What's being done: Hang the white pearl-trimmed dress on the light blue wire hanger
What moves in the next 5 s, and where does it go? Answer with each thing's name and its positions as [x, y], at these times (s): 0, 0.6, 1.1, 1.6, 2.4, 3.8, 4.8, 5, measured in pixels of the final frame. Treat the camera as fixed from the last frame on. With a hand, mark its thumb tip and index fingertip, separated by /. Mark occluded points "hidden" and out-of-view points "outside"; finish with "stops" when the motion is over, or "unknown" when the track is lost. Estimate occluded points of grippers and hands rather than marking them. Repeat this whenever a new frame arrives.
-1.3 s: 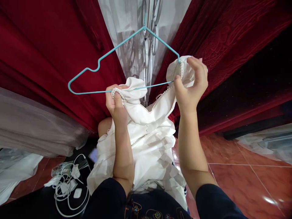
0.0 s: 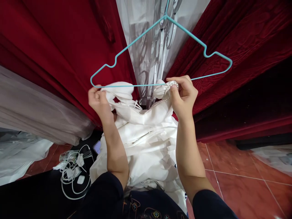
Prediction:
white pearl-trimmed dress: [144, 134] [143, 132] [148, 130] [149, 126] [149, 126] stops
left hand: [100, 87]/[98, 87] [126, 72]/[123, 50] [137, 80]/[141, 87] [134, 79]/[136, 87] [134, 79]/[135, 87] [134, 78]/[135, 86] [140, 88]/[147, 89] [123, 88]/[119, 87]
right hand: [174, 83]/[166, 80] [173, 85]/[166, 82] [171, 89]/[166, 83] [234, 78]/[245, 74] [243, 44]/[251, 26] [160, 101]/[161, 98] [162, 82]/[161, 86] [162, 82]/[160, 88]

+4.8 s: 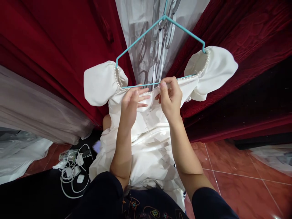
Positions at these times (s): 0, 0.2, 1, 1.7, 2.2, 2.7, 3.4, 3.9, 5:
white pearl-trimmed dress: [146, 125] [146, 124] [145, 123] [147, 127] [148, 129] [148, 127] [145, 132] [142, 134] [148, 132]
light blue wire hanger: [162, 56] [161, 55] [161, 57] [160, 56] [155, 56] [158, 56] [167, 54] [165, 57] [153, 55]
left hand: [138, 88]/[145, 89] [121, 88]/[117, 87] [91, 82]/[96, 80] [114, 84]/[125, 82] [105, 77]/[114, 79] [110, 81]/[112, 79] [117, 86]/[122, 87] [84, 67]/[85, 78] [132, 75]/[133, 84]
right hand: [160, 82]/[159, 86] [160, 82]/[158, 87] [159, 81]/[159, 86] [158, 80]/[158, 86] [185, 67]/[214, 47] [217, 61]/[196, 63] [176, 81]/[170, 84] [175, 84]/[169, 86] [202, 90]/[209, 83]

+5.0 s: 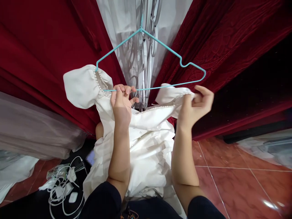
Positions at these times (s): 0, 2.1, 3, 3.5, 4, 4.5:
white pearl-trimmed dress: [142, 139] [139, 135] [138, 136] [138, 133] [143, 138] [144, 136]
light blue wire hanger: [141, 66] [139, 67] [144, 67] [147, 65] [141, 64] [135, 66]
left hand: [121, 85]/[123, 93] [122, 84]/[122, 95] [109, 82]/[95, 75] [82, 94]/[80, 91] [114, 90]/[118, 93] [108, 88]/[112, 92]
right hand: [189, 95]/[194, 88] [183, 62]/[187, 46] [149, 97]/[146, 90] [153, 91]/[152, 90] [164, 91]/[166, 84] [214, 69]/[210, 66]

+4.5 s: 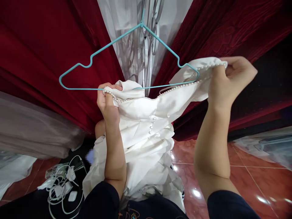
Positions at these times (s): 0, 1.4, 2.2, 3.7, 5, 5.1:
white pearl-trimmed dress: [144, 135] [135, 140] [139, 137] [138, 135] [141, 135] [141, 135]
light blue wire hanger: [136, 63] [151, 63] [144, 64] [140, 64] [142, 63] [142, 63]
left hand: [108, 86]/[112, 90] [92, 62]/[89, 49] [119, 80]/[124, 92] [118, 83]/[121, 93] [108, 81]/[105, 79] [107, 79]/[92, 66]
right hand: [215, 68]/[211, 65] [162, 89]/[159, 90] [192, 99]/[201, 90] [159, 92]/[158, 85] [156, 98]/[152, 88] [155, 98]/[152, 89]

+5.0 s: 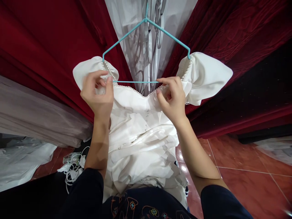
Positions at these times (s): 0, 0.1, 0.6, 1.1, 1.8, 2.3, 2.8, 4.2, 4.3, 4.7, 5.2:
white pearl-trimmed dress: [144, 128] [143, 128] [145, 126] [142, 130] [143, 128] [143, 133] [141, 135] [142, 132] [144, 131] [148, 127] [142, 128]
light blue wire hanger: [146, 57] [146, 57] [149, 57] [144, 57] [148, 56] [147, 55] [156, 56] [158, 53] [156, 54] [152, 56] [149, 57]
left hand: [112, 76]/[110, 74] [112, 75]/[98, 62] [80, 81]/[77, 74] [97, 97]/[98, 94] [124, 86]/[132, 86] [120, 89]/[130, 84] [128, 91]/[136, 87] [142, 85]/[154, 84] [140, 85]/[152, 85] [139, 86]/[151, 86] [137, 87]/[148, 87]
right hand: [160, 92]/[156, 82] [159, 92]/[156, 83] [163, 85]/[159, 82] [159, 81]/[156, 82] [189, 65]/[201, 48] [198, 86]/[193, 84] [169, 82]/[163, 79] [183, 87]/[180, 73] [204, 80]/[211, 71] [241, 49]/[253, 43] [199, 44]/[203, 30]

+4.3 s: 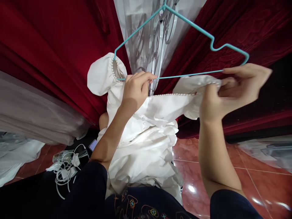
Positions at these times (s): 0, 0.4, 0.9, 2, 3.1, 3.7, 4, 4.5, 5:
light blue wire hanger: [165, 49] [161, 50] [158, 51] [166, 50] [164, 49] [156, 49] [160, 50] [169, 49] [171, 49]
left hand: [144, 82]/[157, 83] [143, 83]/[156, 84] [141, 84]/[153, 84] [91, 62]/[101, 58] [128, 87]/[140, 83] [123, 84]/[133, 82] [126, 86]/[137, 82] [129, 88]/[142, 84] [93, 91]/[89, 94]
right hand: [214, 82]/[222, 72] [251, 52]/[266, 47] [216, 41]/[224, 25] [168, 85]/[160, 80] [177, 79]/[175, 69] [239, 50]/[236, 45] [210, 88]/[210, 84] [180, 86]/[173, 79] [181, 81]/[176, 79]

